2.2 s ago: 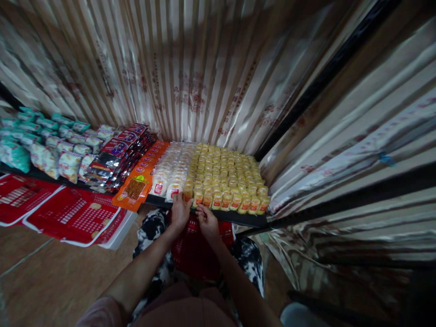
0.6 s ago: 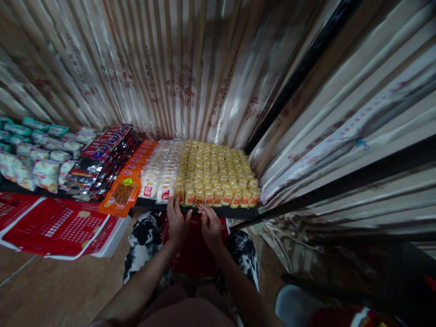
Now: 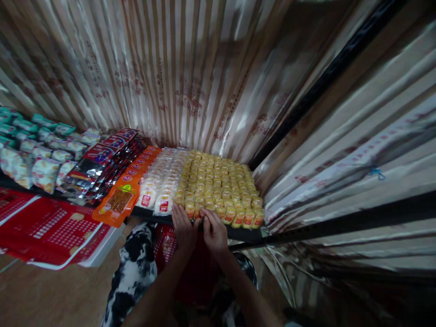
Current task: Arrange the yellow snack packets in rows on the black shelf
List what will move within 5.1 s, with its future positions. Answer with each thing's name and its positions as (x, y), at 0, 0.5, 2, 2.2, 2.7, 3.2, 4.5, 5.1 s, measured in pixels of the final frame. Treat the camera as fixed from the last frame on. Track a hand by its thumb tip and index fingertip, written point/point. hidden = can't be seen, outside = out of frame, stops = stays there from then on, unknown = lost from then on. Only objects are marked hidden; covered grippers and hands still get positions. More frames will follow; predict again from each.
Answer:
left hand: (197, 218)/(181, 207) (197, 218)/(184, 204) (199, 215)/(183, 202) (199, 216)/(181, 203) (197, 219)/(183, 204) (219, 194)/(219, 182) (233, 192)/(227, 180) (239, 201)/(233, 189)
right hand: (206, 219)/(199, 210) (183, 192)/(187, 180) (197, 177)/(199, 166) (222, 207)/(227, 193) (223, 221)/(239, 217) (232, 215)/(248, 218) (231, 218)/(249, 217) (250, 216)/(267, 215)

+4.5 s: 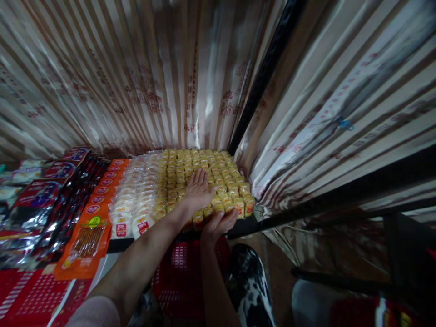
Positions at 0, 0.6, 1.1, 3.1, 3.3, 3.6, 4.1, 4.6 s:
left hand: (216, 187)/(208, 174) (225, 195)/(217, 182) (222, 179)/(213, 170) (211, 166)/(209, 157) (211, 166)/(207, 157) (209, 160)/(203, 153) (214, 163)/(209, 156) (221, 166)/(214, 158)
right hand: (221, 217)/(238, 209) (240, 207)/(256, 200) unknown

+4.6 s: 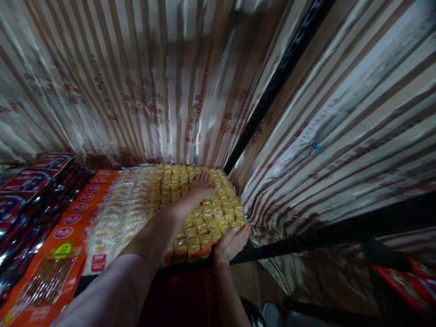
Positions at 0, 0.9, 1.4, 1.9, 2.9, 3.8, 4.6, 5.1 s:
left hand: (216, 185)/(209, 176) (235, 190)/(228, 180) (231, 186)/(224, 177) (225, 180)/(220, 172) unknown
right hand: (236, 231)/(247, 224) (235, 231)/(248, 223) (235, 230)/(249, 223) (235, 230)/(247, 224) (236, 231)/(246, 224) (245, 231)/(248, 224) (219, 226)/(213, 217) (212, 217)/(212, 215)

